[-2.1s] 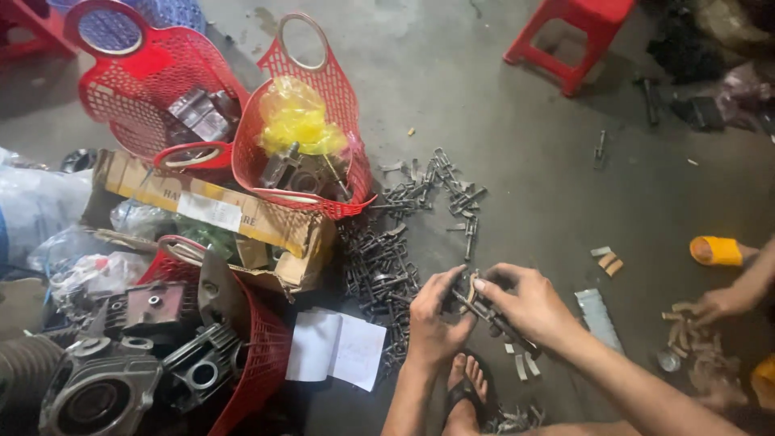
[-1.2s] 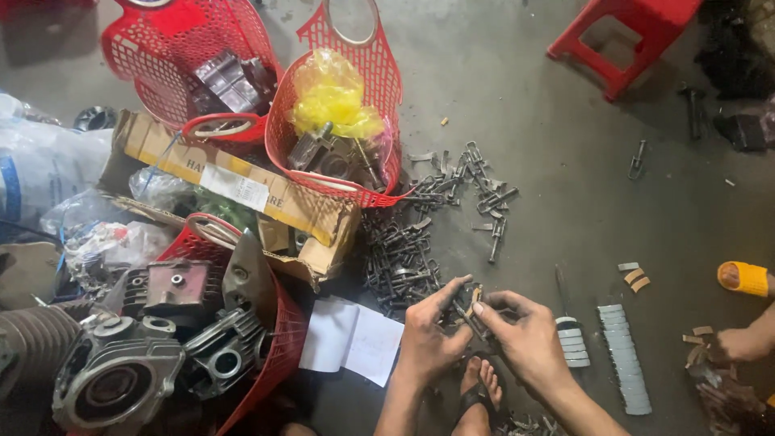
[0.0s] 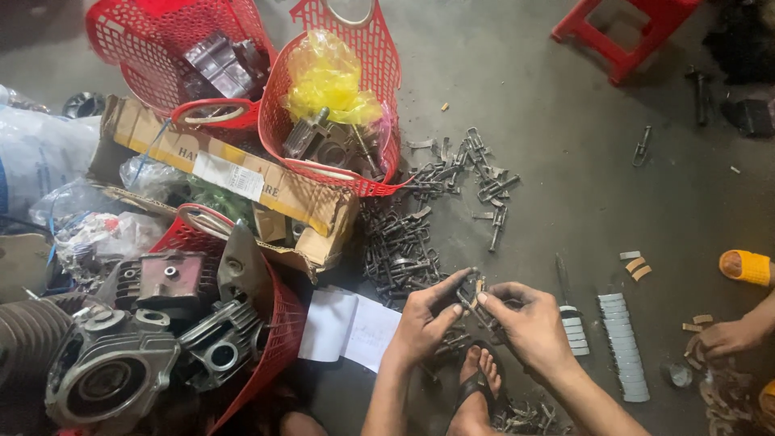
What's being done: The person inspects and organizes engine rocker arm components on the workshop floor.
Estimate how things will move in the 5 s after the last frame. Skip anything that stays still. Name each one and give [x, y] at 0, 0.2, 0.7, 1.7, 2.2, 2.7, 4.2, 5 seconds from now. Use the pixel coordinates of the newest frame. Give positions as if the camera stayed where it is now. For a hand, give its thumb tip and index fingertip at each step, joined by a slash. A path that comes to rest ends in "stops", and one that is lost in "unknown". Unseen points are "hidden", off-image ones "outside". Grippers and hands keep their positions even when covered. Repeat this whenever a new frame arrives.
metal screw clamp with curved shoe: [476, 306] [475, 307] [475, 305] [448, 294] [450, 295] [448, 292] [454, 293] [476, 305]
left hand: [457, 311]/[466, 272] [457, 310]/[465, 272] [470, 319]/[467, 267] [438, 298]/[429, 252] [440, 298]/[428, 252] [438, 298]/[425, 254] [443, 303]/[435, 258] [461, 321]/[467, 273]
right hand: [485, 299]/[486, 297] [482, 298]/[487, 295] [482, 295]/[484, 297] [478, 319]/[482, 311] [476, 321]/[484, 303] [476, 318]/[480, 302] [488, 302]/[479, 314] [482, 289]/[479, 295]

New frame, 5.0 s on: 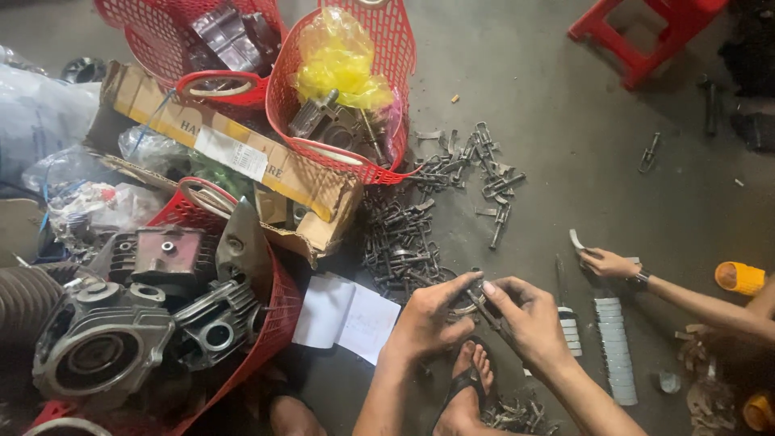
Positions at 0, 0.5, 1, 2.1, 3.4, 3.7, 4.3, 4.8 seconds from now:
metal screw clamp with curved shoe: [482, 305] [480, 306] [462, 296] [437, 306] [457, 289] [444, 287] stops
dark metal loop clamp with bolt: [475, 290] [475, 290] [475, 290] [475, 290] [500, 293] [498, 285] [475, 286] [473, 287]
left hand: [467, 321]/[477, 272] [469, 321]/[475, 274] [448, 304]/[444, 260] [451, 306]/[406, 241] [443, 294]/[435, 249] [444, 291]/[434, 264] [438, 298]/[441, 280] [439, 299]/[443, 282]
right hand: [489, 289]/[484, 295] [486, 288]/[483, 296] [477, 332]/[493, 307] [474, 345]/[473, 317] [491, 286]/[505, 278] [500, 287]/[491, 272] [460, 284]/[473, 280] [459, 277]/[470, 280]

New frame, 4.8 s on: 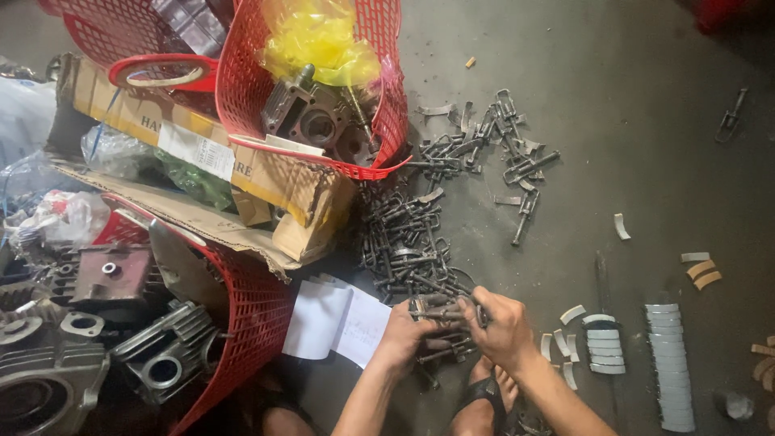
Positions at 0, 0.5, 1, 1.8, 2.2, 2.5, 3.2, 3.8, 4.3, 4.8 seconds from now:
metal screw clamp with curved shoe: [441, 312] [444, 319] [450, 322] [447, 314] [451, 318] [456, 324] [532, 375] hidden hidden hidden
dark metal loop clamp with bolt: [480, 312] [490, 320] [505, 332] [502, 341] [506, 349] [499, 350] hidden hidden [515, 294] [512, 294]
metal screw clamp: hidden hidden hidden hidden hidden hidden hidden hidden [363, 263] [401, 261]
left hand: [440, 323]/[446, 301] [444, 316]/[441, 292] [443, 315]/[453, 295] [437, 327]/[422, 248] [443, 333]/[418, 249] [446, 331]/[425, 250] [406, 290]/[397, 264] [424, 263]/[423, 247] [364, 257]/[365, 252] [398, 256]/[400, 252]
right hand: [463, 301]/[476, 304] [486, 303]/[484, 311] [501, 313]/[488, 326] [486, 333]/[481, 345] [491, 342]/[487, 356] [481, 349]/[466, 350] [493, 373]/[500, 359] [491, 348]/[497, 355] [499, 304]/[519, 288] [579, 306]/[587, 298]

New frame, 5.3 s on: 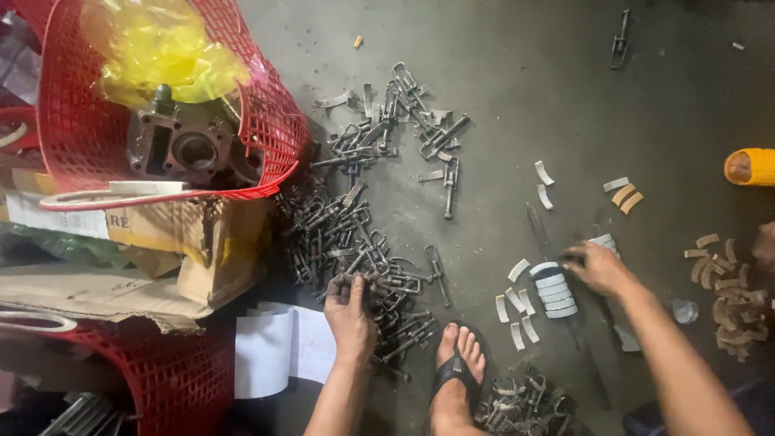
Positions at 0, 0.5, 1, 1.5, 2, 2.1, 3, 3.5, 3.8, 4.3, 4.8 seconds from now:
metal screw clamp: [358, 288] [396, 257] [408, 243] [450, 241] [444, 232] [444, 231] [447, 226] [447, 227] [450, 227] [445, 235] [449, 229]
curved gray-white shoe piece: hidden [529, 248] [439, 260] [461, 252] [457, 245] [457, 247] hidden hidden hidden hidden hidden
curved metal backing plate: [430, 176] [430, 176] [430, 176] [430, 176] [430, 176] [430, 176] [430, 176] [430, 176] [430, 176] [419, 172] [479, 221]
left hand: [357, 277]/[355, 276] [393, 245]/[394, 242] [409, 238]/[404, 236] [452, 242]/[452, 231] [451, 236]/[446, 228] [450, 235]/[447, 228] [456, 230]/[450, 224] [455, 230]/[450, 223] [455, 234]/[450, 223] [447, 243]/[447, 230] [452, 236]/[450, 223]
right hand: [566, 265]/[566, 249] [549, 264]/[554, 252] [456, 274]/[460, 266] [467, 264]/[478, 251] [512, 256]/[538, 255] [512, 261]/[537, 262] [472, 255]/[478, 250] [463, 256]/[477, 248] [466, 245]/[478, 235] [429, 179]/[418, 169] [474, 221]/[487, 221]

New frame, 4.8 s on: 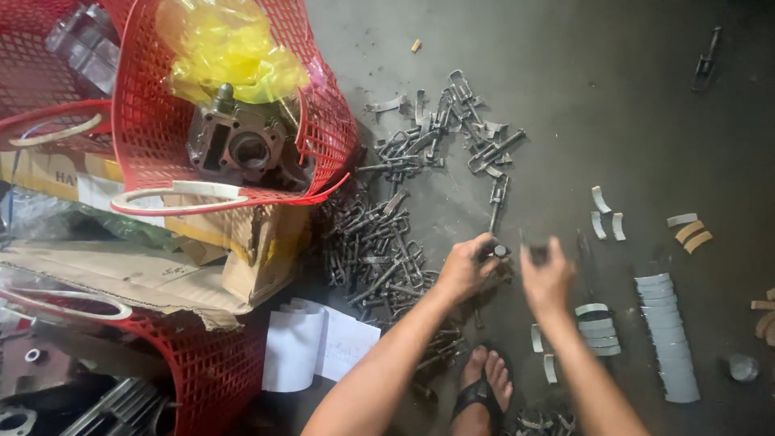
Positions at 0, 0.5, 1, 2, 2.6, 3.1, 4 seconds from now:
metal screw clamp: [495, 253] [500, 257] [501, 257] [506, 252] [507, 263] [511, 275] [474, 322]
curved tan lining pad: hidden hidden hidden hidden hidden [496, 256] [469, 313]
curved metal backing plate: [528, 248] [510, 273] [511, 274] hidden hidden hidden hidden
left hand: [498, 261]/[497, 247] [501, 261]/[501, 249] [502, 262]/[504, 250] [506, 259]/[513, 240] [499, 279]/[488, 225] [503, 272]/[481, 241] [464, 338]/[459, 293]
right hand: [522, 246]/[535, 248] [505, 283]/[517, 274] [503, 284]/[518, 272] [502, 283]/[515, 261] [506, 266]/[514, 255] [526, 291]/[537, 283] [480, 316]/[484, 312]

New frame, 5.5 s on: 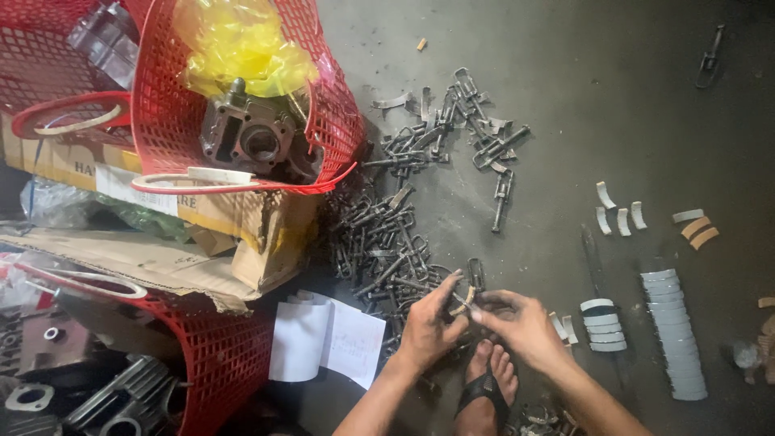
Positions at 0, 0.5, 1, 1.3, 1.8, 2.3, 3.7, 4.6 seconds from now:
metal screw clamp: [472, 305] [465, 304] [460, 304] [460, 303] [465, 310] [474, 320] [470, 324] [466, 320]
curved tan lining pad: [464, 302] [455, 295] [451, 294] [451, 293] [455, 298] [462, 323] [461, 315] [455, 308]
left hand: [462, 315]/[456, 271] [452, 309]/[445, 266] [449, 309]/[441, 259] [446, 310]/[441, 261] [445, 315]/[445, 265] [462, 334]/[466, 284] [456, 331]/[451, 285] [457, 321]/[452, 282]
right hand: [478, 317]/[480, 299] [491, 330]/[496, 324] [492, 330]/[493, 325] [487, 330]/[486, 320] [493, 317]/[484, 322] [479, 316]/[480, 316] [502, 346]/[500, 348] [498, 330]/[486, 344]

